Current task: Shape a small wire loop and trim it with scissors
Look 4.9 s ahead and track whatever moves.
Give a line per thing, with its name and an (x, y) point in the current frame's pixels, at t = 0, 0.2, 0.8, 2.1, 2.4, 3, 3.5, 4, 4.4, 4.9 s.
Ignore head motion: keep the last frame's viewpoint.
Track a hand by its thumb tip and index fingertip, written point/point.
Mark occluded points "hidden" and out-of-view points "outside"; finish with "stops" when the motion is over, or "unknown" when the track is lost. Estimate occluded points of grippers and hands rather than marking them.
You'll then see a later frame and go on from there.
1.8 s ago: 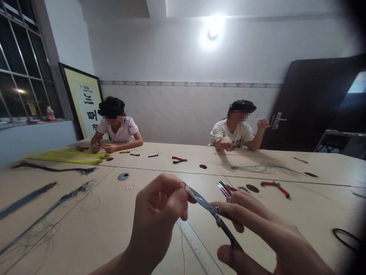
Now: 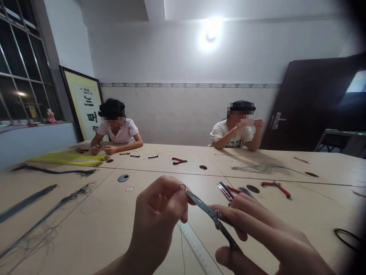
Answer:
small silver scissors: hidden (216, 215) (216, 216) (217, 217) (217, 217) (223, 217) (217, 222) stops

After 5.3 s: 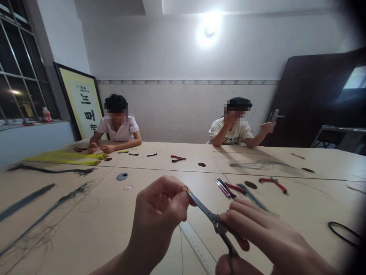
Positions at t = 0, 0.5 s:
small silver scissors: (215, 220) (224, 196)
left hand: (186, 192)/(190, 204) (181, 190)/(182, 202)
right hand: (210, 246)/(223, 244) (209, 207)/(218, 212)

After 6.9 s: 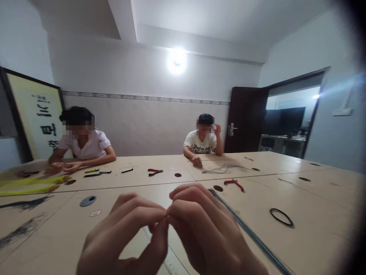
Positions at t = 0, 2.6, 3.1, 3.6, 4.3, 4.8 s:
thin wire with a small loop: (167, 215) hidden hidden hidden (164, 206) (163, 201)
right hand: (174, 216)/(169, 224) (163, 237)/(165, 228) (166, 223)/(168, 216) (159, 192)/(153, 191) (170, 204)/(163, 210) (168, 207)/(161, 205)

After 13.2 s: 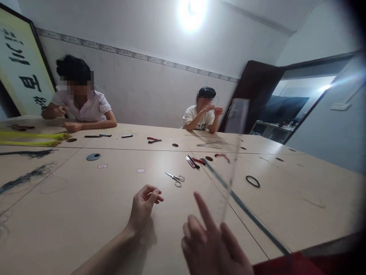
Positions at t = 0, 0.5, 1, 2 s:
thin wire with a small loop: (158, 192) (160, 193) (168, 196) (169, 201)
clear plastic ruler: (232, 164) (323, 207) (273, 209) (193, 190)
left hand: (159, 185)/(159, 193) (165, 191)/(163, 197) (169, 196)/(168, 203) (172, 197)/(169, 206)
right hand: (224, 218)/(193, 194) (247, 197)/(250, 205) (215, 200)/(225, 197) (186, 219)/(182, 201)

